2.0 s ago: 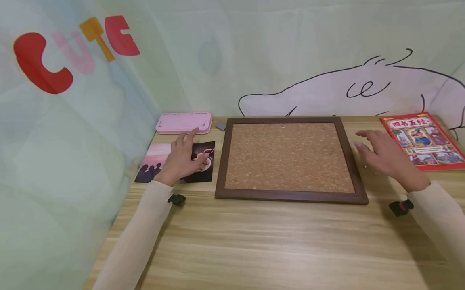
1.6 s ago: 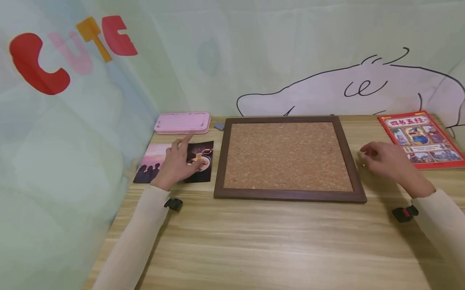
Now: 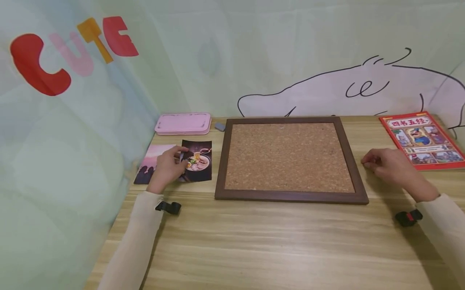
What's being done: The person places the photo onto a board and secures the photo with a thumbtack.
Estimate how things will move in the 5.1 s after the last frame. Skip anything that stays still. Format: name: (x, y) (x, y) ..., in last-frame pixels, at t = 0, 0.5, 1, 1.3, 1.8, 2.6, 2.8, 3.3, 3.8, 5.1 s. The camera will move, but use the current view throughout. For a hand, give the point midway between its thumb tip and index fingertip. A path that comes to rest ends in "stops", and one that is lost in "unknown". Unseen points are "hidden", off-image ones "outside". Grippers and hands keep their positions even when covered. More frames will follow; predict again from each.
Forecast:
ramen bowl photo: (196, 161) (197, 154) (208, 151) (217, 150) (230, 149) (241, 151) (243, 151) (247, 152) stops
small thumbtack: (363, 165) (363, 156) (360, 148) (353, 145) (338, 140) (307, 134) (302, 133) (296, 133) (290, 134) (259, 130)
left hand: (180, 155) (179, 148) (190, 145) (199, 143) (211, 141) (222, 144) (224, 144) (228, 145) (228, 148) (232, 153)
right hand: (354, 164) (356, 157) (350, 149) (343, 145) (327, 140) (299, 134) (294, 133) (288, 132) (282, 133) (251, 129)

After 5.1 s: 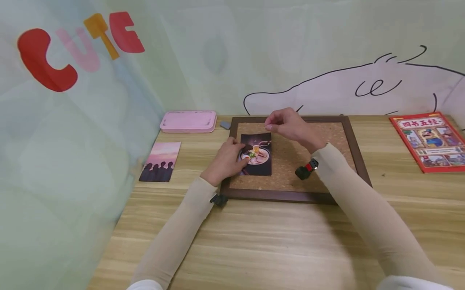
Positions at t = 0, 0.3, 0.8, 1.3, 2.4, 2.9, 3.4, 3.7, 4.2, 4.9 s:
small thumbtack: (266, 129) (260, 131) (256, 137) (256, 139) stops
left hand: (238, 152) (238, 152) (238, 153) (238, 152) (238, 152) (238, 153) (238, 152) (238, 152) (238, 152) (235, 138)
right hand: (257, 128) (252, 130) (248, 137) (247, 140) (247, 138) (249, 138) (248, 139) (249, 139) (248, 139) (257, 134)

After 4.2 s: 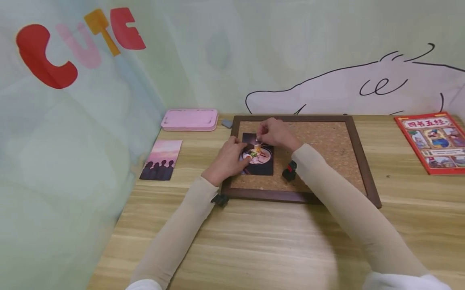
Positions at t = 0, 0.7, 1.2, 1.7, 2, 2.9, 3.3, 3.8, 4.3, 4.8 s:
left hand: (240, 151) (236, 137) (225, 140) (210, 144) (198, 143) (176, 143) (171, 146) (163, 149) (162, 151) (161, 153)
right hand: (250, 138) (259, 133) (279, 133) (300, 136) (314, 137) (351, 147) (364, 148) (378, 155) (378, 166) (379, 171)

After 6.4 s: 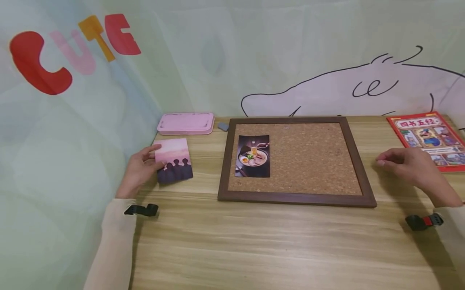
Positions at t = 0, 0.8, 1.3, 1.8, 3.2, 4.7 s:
pink sunset silhouette photo: (174, 160) (212, 150) (237, 144) (259, 142) (309, 144) (331, 152)
small thumbtack: (376, 164) (366, 151) (360, 147) (355, 142) (344, 139) (342, 135)
left hand: (157, 153) (195, 142) (218, 136) (241, 134) (289, 135) (308, 144)
right hand: (368, 161) (355, 149) (348, 143) (344, 141) (333, 136) (330, 132)

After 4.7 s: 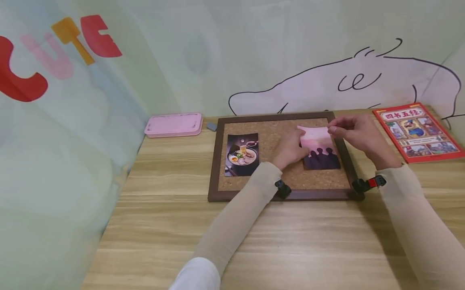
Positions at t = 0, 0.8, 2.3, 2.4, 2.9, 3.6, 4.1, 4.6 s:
small thumbtack: (328, 130) (319, 131) (310, 132) stops
right hand: (317, 127) (308, 129) (301, 131) stops

